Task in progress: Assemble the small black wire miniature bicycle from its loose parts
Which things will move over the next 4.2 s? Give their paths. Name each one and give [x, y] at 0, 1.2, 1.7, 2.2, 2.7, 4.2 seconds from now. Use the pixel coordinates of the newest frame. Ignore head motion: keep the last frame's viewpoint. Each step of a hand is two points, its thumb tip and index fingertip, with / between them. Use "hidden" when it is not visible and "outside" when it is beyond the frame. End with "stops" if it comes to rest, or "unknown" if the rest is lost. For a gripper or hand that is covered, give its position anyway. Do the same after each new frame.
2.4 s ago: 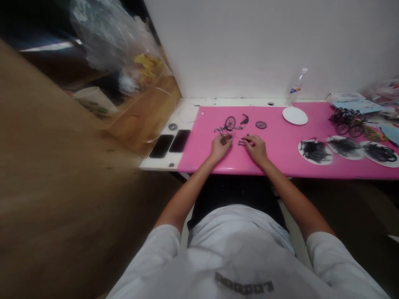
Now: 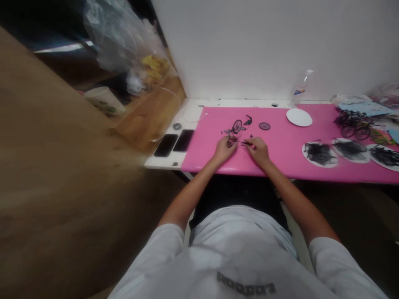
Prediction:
right hand: [245, 144]/[243, 142] [245, 143]/[244, 144] [247, 141]/[249, 150] [245, 144]/[246, 145] [244, 143]/[247, 150] [244, 145]/[245, 145]

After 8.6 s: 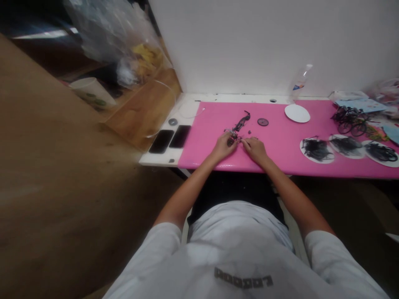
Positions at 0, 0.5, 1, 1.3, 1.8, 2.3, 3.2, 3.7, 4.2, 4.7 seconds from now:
small black-handled screwdriver: [244, 140] [245, 140] [244, 141] [244, 141] [247, 141] [247, 141] [246, 140] [246, 140] [248, 139] [259, 132]
left hand: [239, 140]/[237, 138] [238, 139]/[236, 137] [236, 139]/[235, 138] [236, 140]/[235, 136] [238, 141]/[237, 139] [236, 139]/[234, 135] [238, 138]/[236, 137] [234, 137]/[234, 135] [232, 133]/[229, 132] [232, 133]/[229, 133]
right hand: [242, 140]/[243, 146] [242, 141]/[242, 140] [241, 142]/[242, 142] [241, 142]/[242, 143] [243, 140]/[245, 146] [245, 141]/[245, 146] [244, 138]/[244, 143] [243, 139]/[243, 143] [245, 139]/[246, 143] [257, 130]/[259, 134]

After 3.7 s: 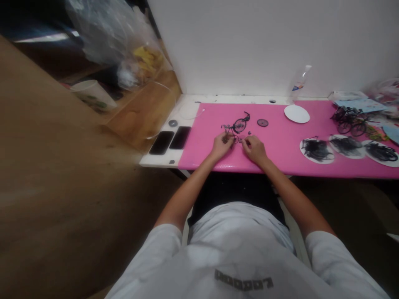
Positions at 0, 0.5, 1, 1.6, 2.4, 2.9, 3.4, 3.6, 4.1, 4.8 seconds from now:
partly assembled black miniature bicycle: [232, 133] [229, 131] [229, 131] [229, 130] [229, 131] [228, 129] stops
small black-handled screwdriver: [246, 140] [248, 139] [259, 133] [265, 137] [264, 137] [265, 137] hidden hidden hidden hidden
right hand: [242, 140]/[243, 144] [245, 140]/[245, 143] [257, 131]/[259, 135] [263, 137]/[264, 138] [264, 137]/[263, 138] [263, 137]/[263, 138] [253, 142]/[249, 135] [253, 142]/[248, 138] stops

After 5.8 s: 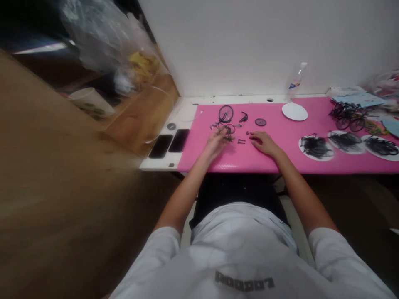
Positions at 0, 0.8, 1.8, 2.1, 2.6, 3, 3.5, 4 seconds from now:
partly assembled black miniature bicycle: [224, 125] [224, 126] [228, 128] [229, 128] [228, 128] [230, 129] [230, 130] [233, 129]
tiny dark round sprocket piece: [247, 133] [247, 133] hidden hidden [247, 136] [245, 141] [246, 138] [243, 136]
left hand: [229, 128]/[227, 129] [228, 129]/[227, 129] [233, 133]/[230, 132] [233, 134]/[230, 133] [233, 134]/[230, 133] [234, 135]/[230, 134] [236, 135]/[232, 134] [240, 135]/[237, 130]
right hand: [252, 141]/[248, 138] [251, 142]/[246, 137] [245, 143]/[244, 135] [245, 142]/[243, 136] [247, 141]/[246, 137] [245, 142]/[243, 142] [246, 138]/[243, 135] [241, 138]/[241, 131]

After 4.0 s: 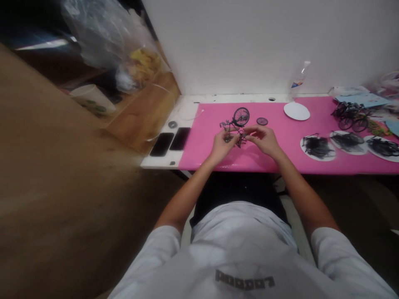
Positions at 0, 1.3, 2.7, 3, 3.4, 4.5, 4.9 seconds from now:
partly assembled black miniature bicycle: [235, 128] [237, 129] [237, 127] [230, 123] [226, 122] stops
tiny dark round sprocket piece: [244, 135] [243, 136] [244, 133] [237, 129] [235, 128] hidden hidden
left hand: [242, 134]/[239, 129] [245, 135]/[241, 131] [243, 133]/[244, 133] [236, 128]/[238, 129] [233, 126]/[235, 125] [234, 127]/[234, 128] [230, 126]/[230, 127]
right hand: [243, 137]/[243, 130] [242, 138]/[244, 133] [242, 135]/[246, 133] [243, 135]/[241, 131] [244, 136]/[242, 129] [238, 144]/[237, 142] [233, 148]/[230, 144]

